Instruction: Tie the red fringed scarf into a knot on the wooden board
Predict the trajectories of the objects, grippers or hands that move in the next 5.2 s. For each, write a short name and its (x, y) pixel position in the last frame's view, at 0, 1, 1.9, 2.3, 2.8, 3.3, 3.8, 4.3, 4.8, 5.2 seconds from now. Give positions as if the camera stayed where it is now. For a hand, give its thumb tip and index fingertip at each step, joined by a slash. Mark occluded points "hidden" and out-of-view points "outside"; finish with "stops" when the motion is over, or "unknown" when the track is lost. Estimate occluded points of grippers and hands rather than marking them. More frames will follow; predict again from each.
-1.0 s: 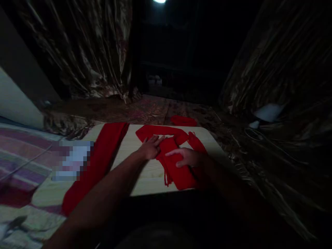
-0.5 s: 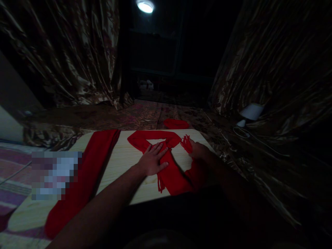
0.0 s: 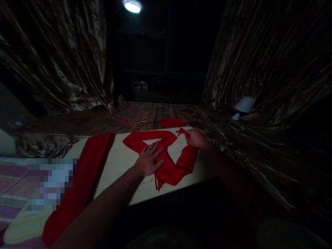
left hand: (164, 161)/(163, 147) (162, 158)/(162, 147) (163, 158)/(162, 147) (162, 158)/(162, 147) (162, 158)/(162, 147) (163, 159)/(162, 147) (161, 158)/(161, 148) (161, 157)/(160, 148) (161, 158)/(160, 148) (149, 151)/(150, 146)

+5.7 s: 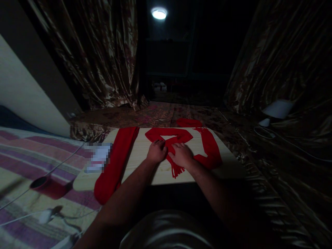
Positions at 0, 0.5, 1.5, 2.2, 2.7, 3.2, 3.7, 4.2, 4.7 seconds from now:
left hand: (166, 146)/(166, 142) (166, 147)/(166, 142) (166, 146)/(165, 144) (165, 146)/(165, 144) (166, 146)/(165, 145) (165, 146)/(165, 143) (160, 145)/(162, 142) (165, 147)/(164, 146) (162, 149)/(168, 148)
right hand: (170, 152)/(172, 146) (171, 152)/(172, 144) (171, 152)/(172, 145) (171, 152)/(172, 145) (171, 152)/(172, 144) (171, 152)/(172, 145) (181, 157)/(180, 153) (187, 142)/(187, 141) (184, 145)/(183, 141)

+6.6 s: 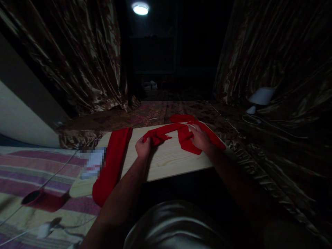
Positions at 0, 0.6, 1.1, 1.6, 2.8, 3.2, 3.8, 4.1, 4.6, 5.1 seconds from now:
red fringed scarf: (183, 133) (188, 128) (191, 128) (191, 134) (179, 123) (186, 125) (177, 134) (176, 135) (173, 135) (172, 136)
left hand: (150, 138)/(149, 142) (152, 141)/(152, 142) (150, 141)/(140, 135) (149, 140)/(135, 136) (164, 144)/(158, 144) (157, 143)/(155, 145) (152, 141)/(141, 138) (152, 145)/(147, 146) (129, 135)/(128, 133) (135, 146)/(134, 140)
right hand: (192, 137)/(189, 126) (201, 116)/(198, 110) (215, 108)/(213, 106) (202, 125)/(202, 123) (192, 116)/(190, 112) (207, 118)/(204, 116) (181, 135)/(179, 132) (180, 138)/(178, 133) stops

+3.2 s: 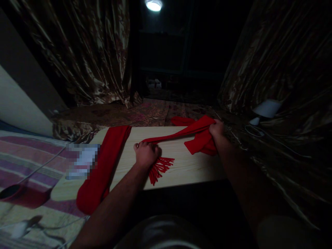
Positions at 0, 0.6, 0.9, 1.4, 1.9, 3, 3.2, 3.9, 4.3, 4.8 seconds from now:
red fringed scarf: (189, 130) (178, 139) (177, 139) (174, 140) (173, 140) (171, 141) (171, 141) (171, 142) (169, 137) (164, 143)
left hand: (156, 146)/(153, 148) (151, 143)/(139, 139) (150, 148)/(145, 148) (126, 135)/(125, 132) (131, 147)/(131, 140) (156, 152)/(151, 143) (156, 153)/(151, 147) (156, 152)/(148, 141) (157, 152)/(147, 138) (158, 151)/(151, 136)
right hand: (211, 126)/(209, 122) (182, 141)/(180, 136) (180, 143)/(179, 138) (180, 144)/(179, 138) (180, 144)/(179, 138) (178, 137)/(180, 139) (178, 136)/(178, 134) (181, 140)/(182, 138) (176, 130)/(174, 131) (163, 140)/(161, 139)

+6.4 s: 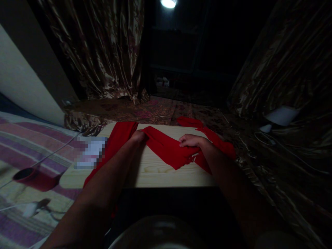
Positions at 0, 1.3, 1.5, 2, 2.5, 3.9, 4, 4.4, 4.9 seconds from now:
red fringed scarf: (174, 149) (171, 141) (172, 139) (175, 137) (174, 128) (178, 133) (178, 133) (177, 132) (181, 133)
left hand: (150, 132)/(149, 133) (149, 133)/(150, 130) (148, 134)/(149, 129) (149, 132)/(149, 128) (145, 134)/(147, 128) (148, 133)/(148, 129) (148, 133)/(148, 129) (148, 134)/(148, 129) (159, 134)/(157, 127)
right hand: (179, 146)/(181, 146) (168, 160)/(161, 151) (175, 166)/(166, 160) (186, 142)/(186, 138) (195, 125)/(193, 124) unknown

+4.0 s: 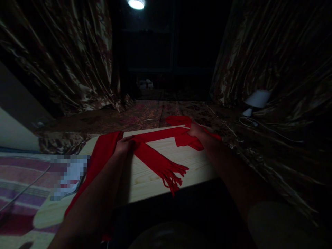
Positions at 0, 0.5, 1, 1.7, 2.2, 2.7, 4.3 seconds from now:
left hand: (135, 140)/(134, 136) (135, 141)/(135, 136) (146, 139)/(143, 132) unknown

